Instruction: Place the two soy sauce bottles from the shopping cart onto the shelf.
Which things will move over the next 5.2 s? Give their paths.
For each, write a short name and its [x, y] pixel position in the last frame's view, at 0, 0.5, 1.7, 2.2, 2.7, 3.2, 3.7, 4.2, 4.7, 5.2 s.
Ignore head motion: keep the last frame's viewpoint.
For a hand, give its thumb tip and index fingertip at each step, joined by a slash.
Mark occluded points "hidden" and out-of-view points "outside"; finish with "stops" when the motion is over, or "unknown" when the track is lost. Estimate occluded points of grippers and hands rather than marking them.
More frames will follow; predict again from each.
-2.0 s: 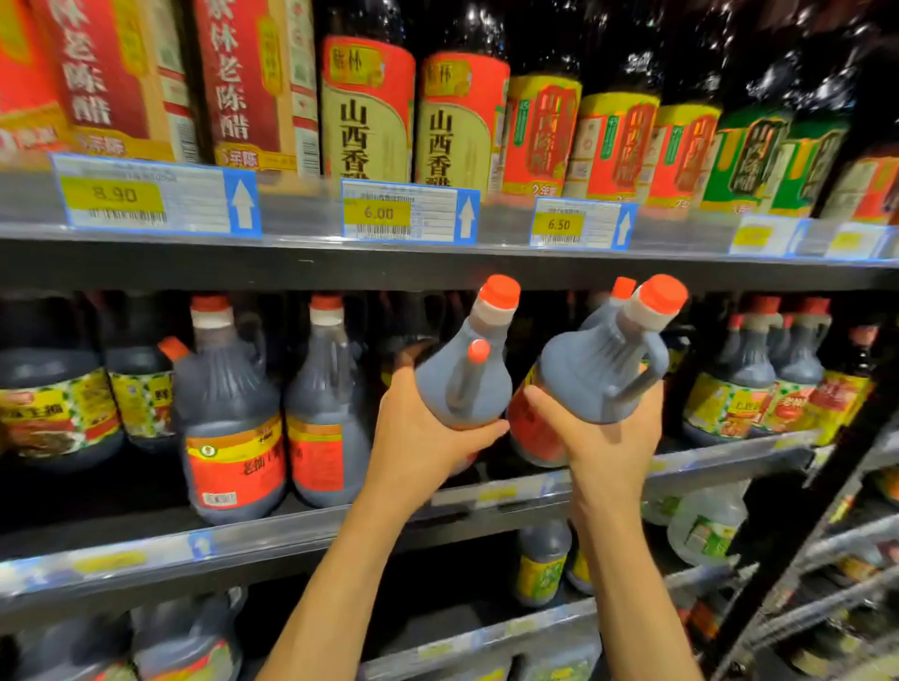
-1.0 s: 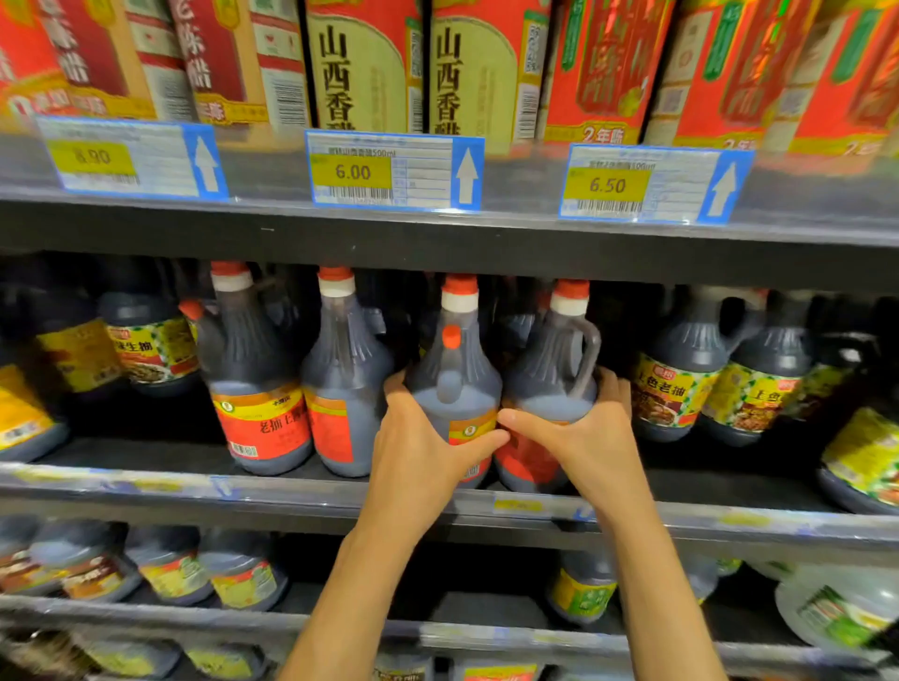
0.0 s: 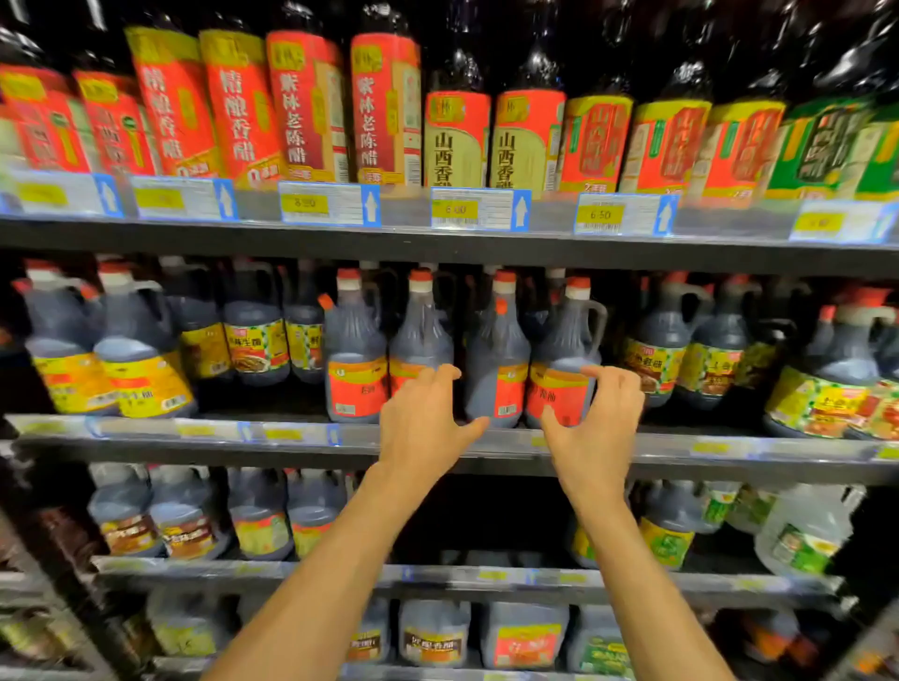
left hand: [487, 411]/[455, 367] [354, 503]/[333, 427] unknown
right hand: [548, 406]/[585, 372] [440, 501]/[457, 403] unknown

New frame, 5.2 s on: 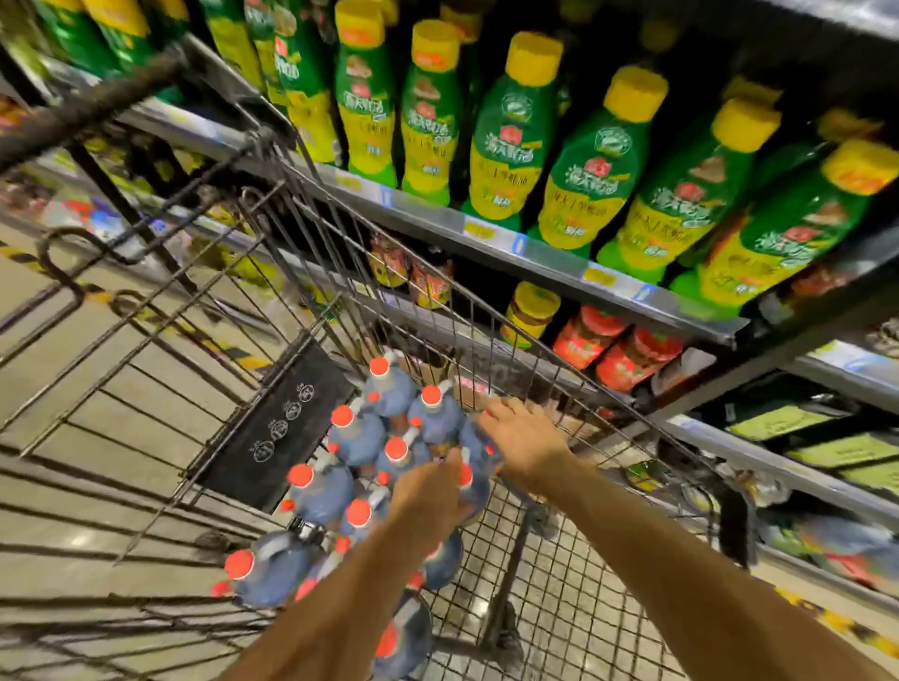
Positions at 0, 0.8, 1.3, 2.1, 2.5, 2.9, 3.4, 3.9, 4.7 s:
red-capped dark sauce jug: [472, 486] [515, 500] [509, 491] [558, 496] [795, 586] hidden hidden hidden hidden
red-capped dark sauce jug: [479, 441] [564, 511] [570, 512] [643, 523] outside hidden hidden hidden hidden
left hand: [466, 488]/[455, 459] [522, 496]/[511, 488] [539, 526]/[500, 482] [595, 535]/[570, 476] outside/[809, 547] unknown
right hand: [493, 451]/[477, 413] [565, 483]/[586, 487] [564, 554]/[586, 492] [622, 542]/[650, 514] outside unknown

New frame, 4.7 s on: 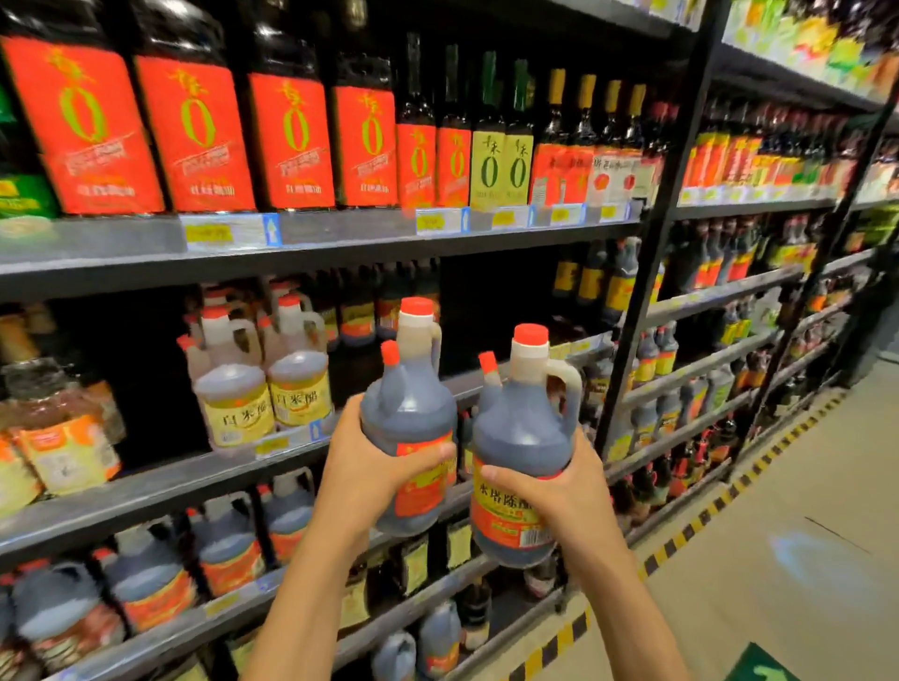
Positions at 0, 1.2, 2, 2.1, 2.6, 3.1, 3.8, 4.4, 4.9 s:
red-capped dark sauce jug: [409, 425] [387, 333] [372, 341] [372, 339] [350, 327] [339, 316] [342, 324] stops
red-capped dark sauce jug: [521, 452] [448, 317] [416, 330] [415, 328] [399, 321] [380, 316] stops
left hand: [452, 446]/[400, 391] [408, 359]/[378, 328] [396, 353]/[365, 338] [399, 346]/[357, 342] [372, 337]/[327, 337] [353, 326]/[317, 323] [381, 360]/[351, 339] [410, 369]/[380, 352] [356, 472]/[296, 449]
right hand: [476, 480]/[521, 412] [440, 354]/[441, 306] [408, 350]/[413, 322] [404, 347]/[410, 320] [386, 337]/[399, 319] [370, 331]/[382, 317] [401, 351]/[405, 329] [438, 367]/[428, 334] [377, 461]/[353, 417]

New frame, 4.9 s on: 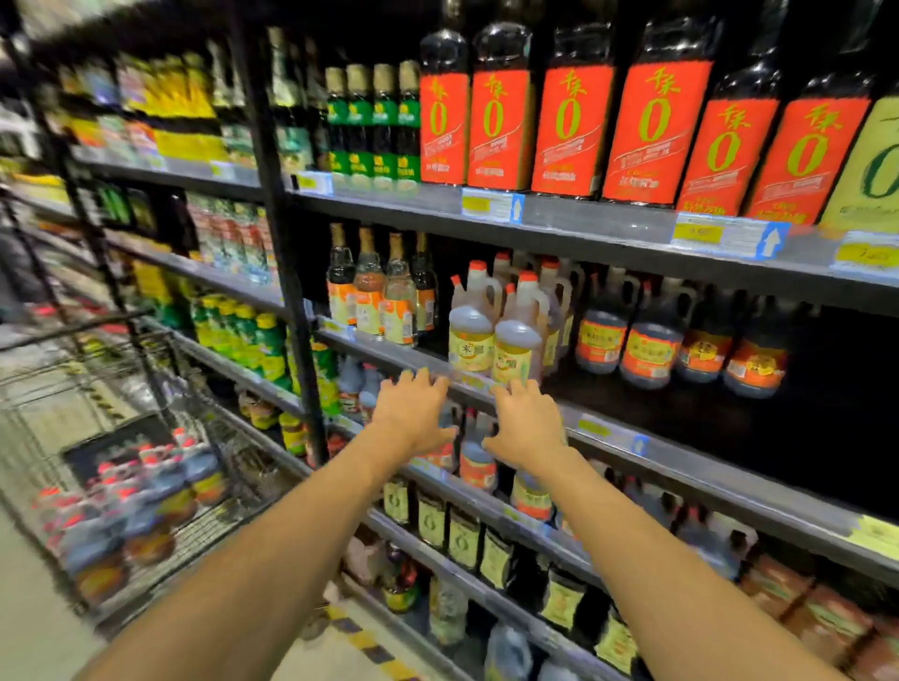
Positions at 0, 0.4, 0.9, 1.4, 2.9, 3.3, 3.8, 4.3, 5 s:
red-capped dark sauce jug: hidden hidden hidden outside [113, 544] [164, 516] [180, 525] [177, 515] [61, 402]
red-capped dark sauce jug: hidden hidden hidden [38, 493] [162, 519] [191, 518] [214, 532] [202, 519] [60, 404]
left hand: [459, 426]/[441, 381] [172, 511]/[153, 459] outside outside [104, 529]/[117, 523] [159, 506]/[165, 493] [174, 531]/[178, 528] [164, 524]/[176, 505] [31, 415]/[62, 393]
right hand: [482, 434]/[496, 390] [220, 507]/[239, 446] [63, 537]/[93, 480] [44, 486]/[64, 446] [164, 504]/[183, 494] [188, 513]/[202, 504] [180, 543]/[222, 525] [168, 525]/[209, 512] [8, 409]/[92, 399]

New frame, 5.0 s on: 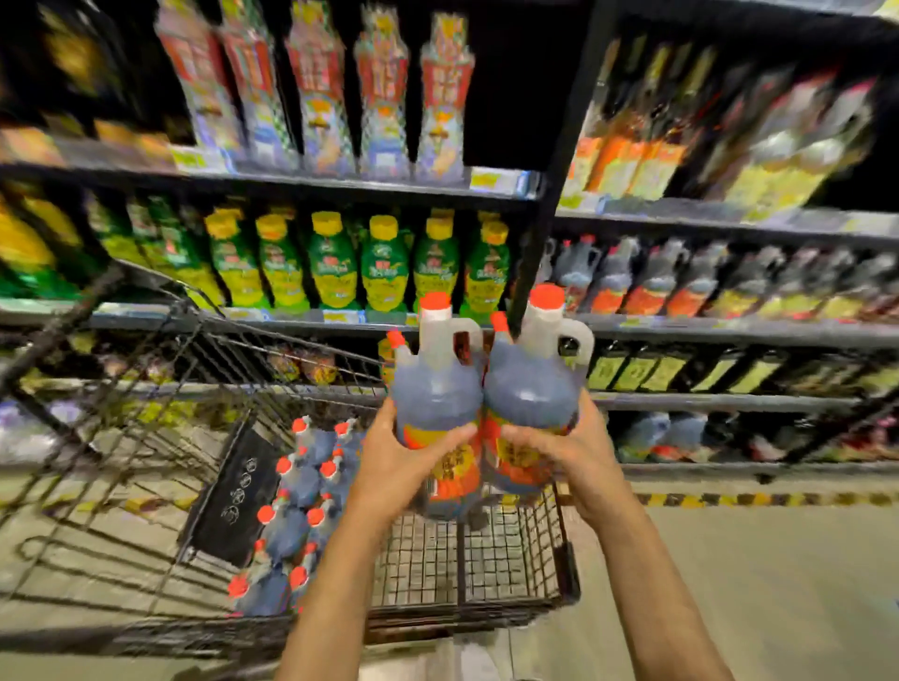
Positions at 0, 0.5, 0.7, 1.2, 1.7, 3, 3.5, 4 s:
red-capped dark sauce jug: [438, 410] [601, 327] [728, 314] outside outside outside outside outside
red-capped dark sauce jug: [531, 397] [766, 344] outside outside outside outside outside outside
left hand: [473, 439]/[439, 397] [669, 360]/[592, 287] [795, 353]/[712, 273] outside outside outside outside outside
right hand: [505, 436]/[528, 376] [728, 363]/[733, 297] [847, 365]/[853, 298] outside outside outside outside outside

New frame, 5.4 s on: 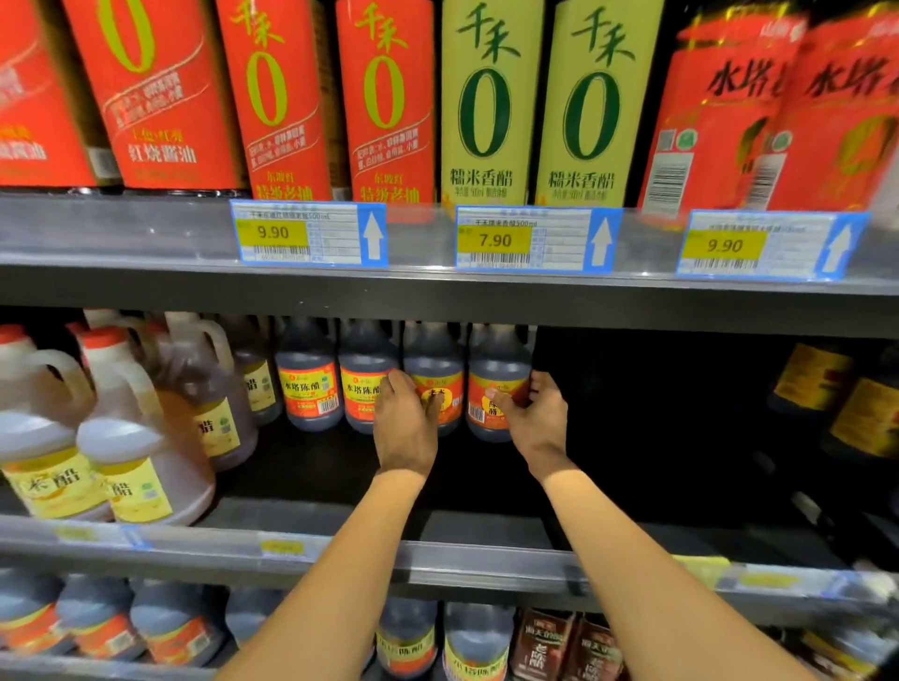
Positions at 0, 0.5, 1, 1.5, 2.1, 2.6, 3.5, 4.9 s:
left hand: [441, 397]/[412, 390] [437, 433]/[421, 414] [448, 455]/[427, 408] [356, 513]/[343, 441] outside unknown
right hand: [488, 394]/[516, 380] [490, 407]/[526, 380] [504, 487]/[518, 411] [414, 527]/[452, 447] outside/[205, 528] unknown

